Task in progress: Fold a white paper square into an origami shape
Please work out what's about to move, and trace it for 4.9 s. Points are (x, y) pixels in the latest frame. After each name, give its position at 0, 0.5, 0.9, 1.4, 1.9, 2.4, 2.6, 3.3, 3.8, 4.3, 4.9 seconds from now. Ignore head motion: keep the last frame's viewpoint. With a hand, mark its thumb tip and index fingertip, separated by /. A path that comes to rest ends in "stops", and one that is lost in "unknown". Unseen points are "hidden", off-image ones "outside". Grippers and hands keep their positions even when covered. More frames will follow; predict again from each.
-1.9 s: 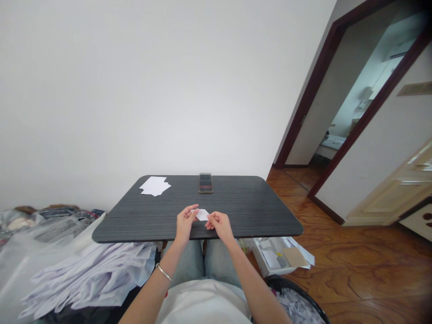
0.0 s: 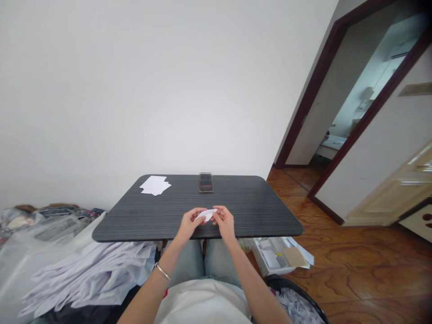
left hand: (207, 217)/(207, 211) (205, 215)/(204, 217) (204, 215)/(203, 209) (202, 213)/(204, 210) (201, 212)/(203, 207) (206, 220)/(204, 210) (203, 214)/(204, 214) (192, 206)/(201, 209) (203, 214)/(203, 211) (205, 218)/(206, 214) (206, 218)/(204, 219)
right hand: (213, 212)/(214, 208) (209, 215)/(210, 214) (211, 214)/(211, 212) (210, 213)/(210, 213) (214, 211)/(212, 213) (212, 211)/(211, 217) stops

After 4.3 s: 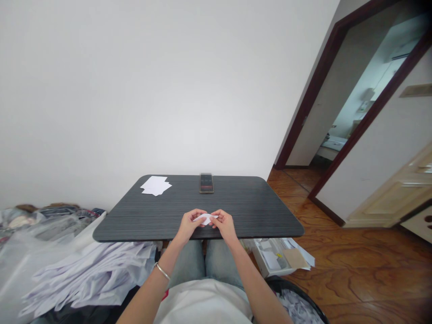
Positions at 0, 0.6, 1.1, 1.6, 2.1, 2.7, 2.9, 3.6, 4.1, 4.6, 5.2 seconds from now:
folded white origami paper: (207, 219) (207, 220) (207, 220) (207, 220) (209, 220) (210, 220) (210, 221) (212, 219) (214, 219) stops
left hand: (206, 218)/(207, 214) (207, 219)/(205, 219) (206, 218)/(207, 217) (207, 218)/(207, 218) (208, 217)/(209, 216) (209, 218)/(212, 215) (211, 219)/(213, 218) (211, 217)/(210, 219) (212, 217)/(212, 219) stops
right hand: (210, 217)/(211, 216) (210, 219)/(212, 218) (212, 218)/(211, 217) (212, 218)/(212, 214) (215, 216)/(215, 217) (217, 217)/(216, 218) (216, 218)/(216, 220) (221, 216)/(217, 215) (226, 215)/(221, 213) (221, 216)/(219, 218) (224, 215)/(219, 219)

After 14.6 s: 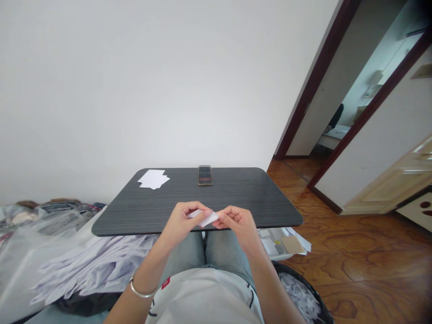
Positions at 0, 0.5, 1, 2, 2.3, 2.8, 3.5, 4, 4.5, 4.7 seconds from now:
left hand: (210, 211)/(212, 215) (209, 212)/(212, 213) (211, 215)/(214, 213) (208, 211)/(212, 208) (208, 211)/(213, 209) (206, 210)/(213, 204) (208, 211)/(210, 200) (205, 208)/(206, 190) (211, 212)/(209, 197) (211, 211)/(210, 198)

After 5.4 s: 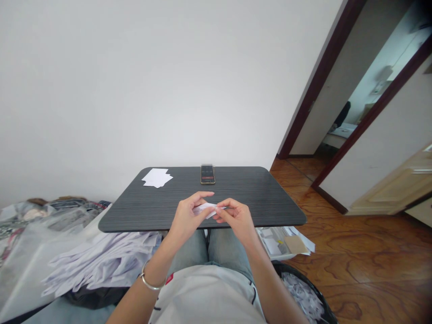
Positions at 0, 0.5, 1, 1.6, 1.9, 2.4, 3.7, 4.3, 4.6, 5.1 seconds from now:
left hand: (214, 208)/(214, 197) (213, 208)/(216, 210) (214, 207)/(214, 210) (212, 205)/(212, 210) (214, 207)/(213, 211) (215, 207)/(214, 211) (204, 208)/(212, 200) (211, 214)/(213, 200) (211, 209)/(210, 192) (212, 208)/(213, 201)

